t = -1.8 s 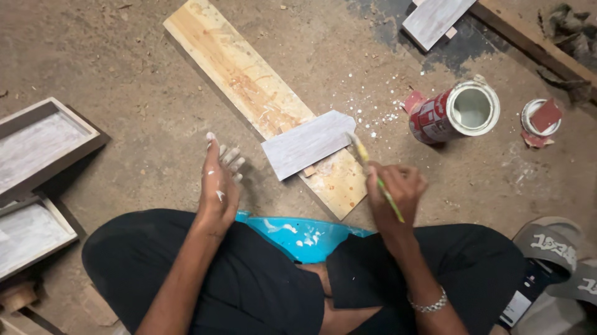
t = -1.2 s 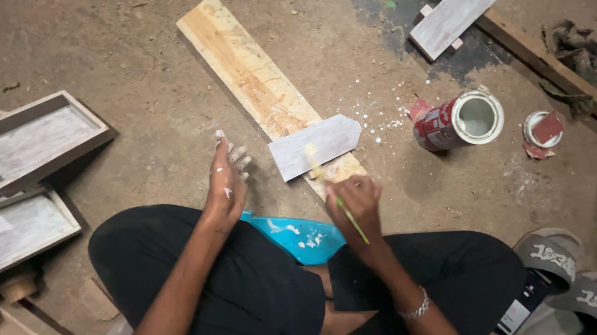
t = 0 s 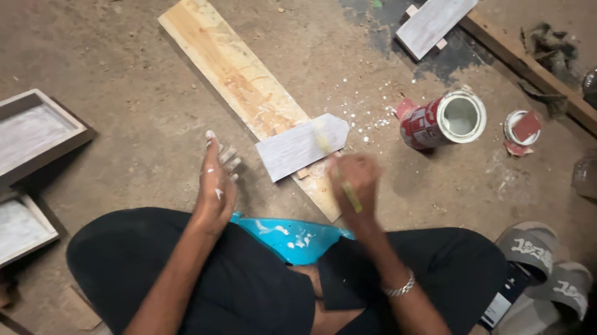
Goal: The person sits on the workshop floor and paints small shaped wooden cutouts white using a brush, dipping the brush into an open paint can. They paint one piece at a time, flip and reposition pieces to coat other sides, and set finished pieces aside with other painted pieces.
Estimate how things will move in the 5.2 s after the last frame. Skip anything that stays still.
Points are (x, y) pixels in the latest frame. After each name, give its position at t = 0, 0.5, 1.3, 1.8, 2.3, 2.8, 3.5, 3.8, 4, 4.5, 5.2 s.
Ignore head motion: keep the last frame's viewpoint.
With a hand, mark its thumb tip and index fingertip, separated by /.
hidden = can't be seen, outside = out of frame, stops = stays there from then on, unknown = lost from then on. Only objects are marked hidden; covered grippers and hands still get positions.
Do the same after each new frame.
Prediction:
white pointed wooden cutout with crossbar: (302, 146) (302, 146) (302, 146) (302, 146) (329, 187) (346, 189) (368, 196) (347, 195) (337, 212) (348, 247) (359, 261)
yellow-green paintbrush: (338, 167) (389, 155) (378, 230) (593, 237) (592, 218) outside outside outside (572, 265) (521, 298) (512, 301)
left hand: (210, 140)/(224, 143) (248, 137)/(244, 132) (258, 176)/(267, 178) (266, 188)/(282, 184) (310, 223)/(257, 176) (316, 235)/(285, 188) (349, 232)/(286, 178) (309, 220)/(311, 211) (302, 232)/(308, 230) (322, 266)/(338, 260) (366, 313)/(359, 296)
right hand: (329, 162)/(331, 163) (387, 152)/(387, 149) (371, 220)/(369, 213) (579, 229)/(587, 221) (579, 217)/(586, 207) outside outside (585, 251)/(580, 242) (574, 275)/(572, 266) (529, 311)/(527, 304) (505, 301)/(507, 296)

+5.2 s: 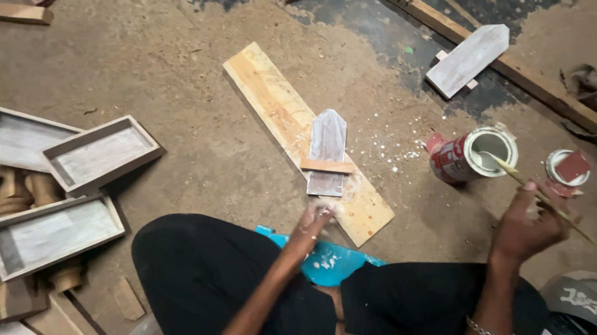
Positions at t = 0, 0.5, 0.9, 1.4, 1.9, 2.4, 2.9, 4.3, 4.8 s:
yellow-green paintbrush: (538, 194) (498, 176) (548, 198) (549, 207) (385, 200) (359, 228) (389, 193) (378, 208) (398, 189)
left hand: (331, 214)/(330, 207) (301, 175)/(307, 159) (303, 174)/(304, 167) (317, 185)/(310, 170) (304, 187)/(299, 182) (296, 183)/(296, 179) (284, 176)/(285, 172) stops
right hand: (529, 196)/(531, 190) (487, 171)/(489, 167) (548, 191)/(546, 181) (555, 210)/(547, 193) (386, 202)/(384, 191) (355, 228)/(350, 217) (381, 193)/(380, 180) (369, 203)/(367, 193) (392, 190)/(393, 175)

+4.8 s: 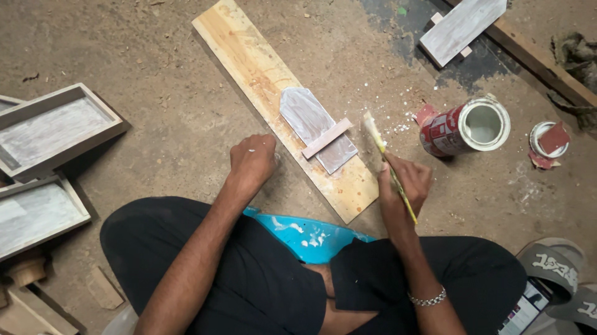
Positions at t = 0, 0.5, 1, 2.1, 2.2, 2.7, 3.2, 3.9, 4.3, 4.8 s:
white pointed wooden cutout with crossbar: (318, 129) (318, 129) (318, 129) (171, 123) (59, 105) outside outside outside outside (277, 80)
yellow-green paintbrush: (390, 167) (371, 184) (348, 196) (221, 229) (1, 310) hidden hidden hidden hidden (512, 110)
left hand: (270, 154)/(267, 149) (271, 156)/(272, 152) (292, 171)/(283, 133) (155, 194)/(117, 113) (42, 195)/outside unknown
right hand: (384, 168)/(385, 154) (365, 180)/(363, 169) (345, 197)/(341, 185) (207, 222)/(202, 199) outside unknown

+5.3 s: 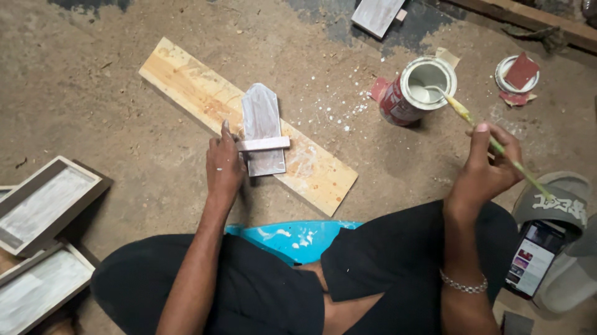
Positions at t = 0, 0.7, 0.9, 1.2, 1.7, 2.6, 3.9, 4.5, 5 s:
white pointed wooden cutout with crossbar: (263, 130) (274, 136) (277, 137) (275, 135) (276, 135) (279, 137) (284, 150) (277, 158) (275, 161)
yellow-green paintbrush: (493, 141) (354, 173) (352, 180) (347, 181) (354, 176) (355, 174) (371, 169) (347, 196) (333, 204)
left hand: (234, 156)/(222, 119) (251, 161)/(237, 129) (253, 162)/(240, 130) (250, 161)/(237, 127) (253, 162)/(236, 129) (256, 165)/(232, 130) (297, 175)/(278, 125) (287, 166)/(237, 137) (276, 166)/(233, 141)
right hand: (482, 129)/(486, 127) (349, 169)/(345, 162) (346, 174)/(341, 167) (338, 173)/(335, 167) (343, 169)/(337, 169) (347, 169)/(344, 162) (368, 161)/(361, 157) (340, 186)/(336, 180) (330, 194)/(327, 185)

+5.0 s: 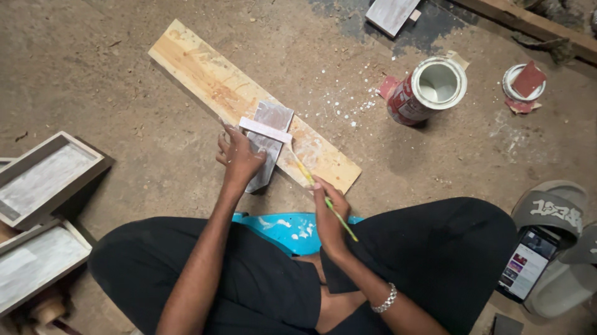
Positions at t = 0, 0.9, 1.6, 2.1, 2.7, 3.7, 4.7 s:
white pointed wooden cutout with crossbar: (266, 147) (267, 139) (274, 134) stops
yellow-green paintbrush: (323, 195) (367, 177) (471, 108) (508, 140) (336, 174) (480, 134) (481, 143)
left hand: (267, 152)/(222, 122) (296, 144)/(243, 117) (273, 160)/(280, 114) (256, 176)/(248, 115) (259, 172)/(224, 142) (216, 124)/(222, 132) (215, 121)/(222, 129)
right hand: (321, 184)/(318, 175) (366, 169)/(360, 158) (463, 100)/(463, 99) (510, 124)/(504, 116) (336, 166)/(328, 161) (471, 122)/(473, 118) (483, 132)/(468, 138)

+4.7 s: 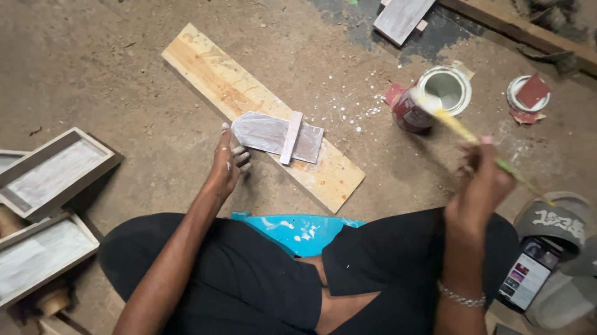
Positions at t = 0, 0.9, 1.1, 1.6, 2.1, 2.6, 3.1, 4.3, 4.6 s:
yellow-green paintbrush: (485, 151) (335, 166) (351, 153) (341, 160) (348, 147) (341, 173) (342, 184) (346, 188) (334, 197)
right hand: (487, 140)/(472, 146) (333, 160)/(332, 155) (345, 155)/(340, 156) (339, 151)/(332, 151) (346, 144)/(338, 143) (334, 166)/(330, 162) (338, 179)/(333, 175) (338, 184)/(334, 179) (328, 190)/(323, 186)

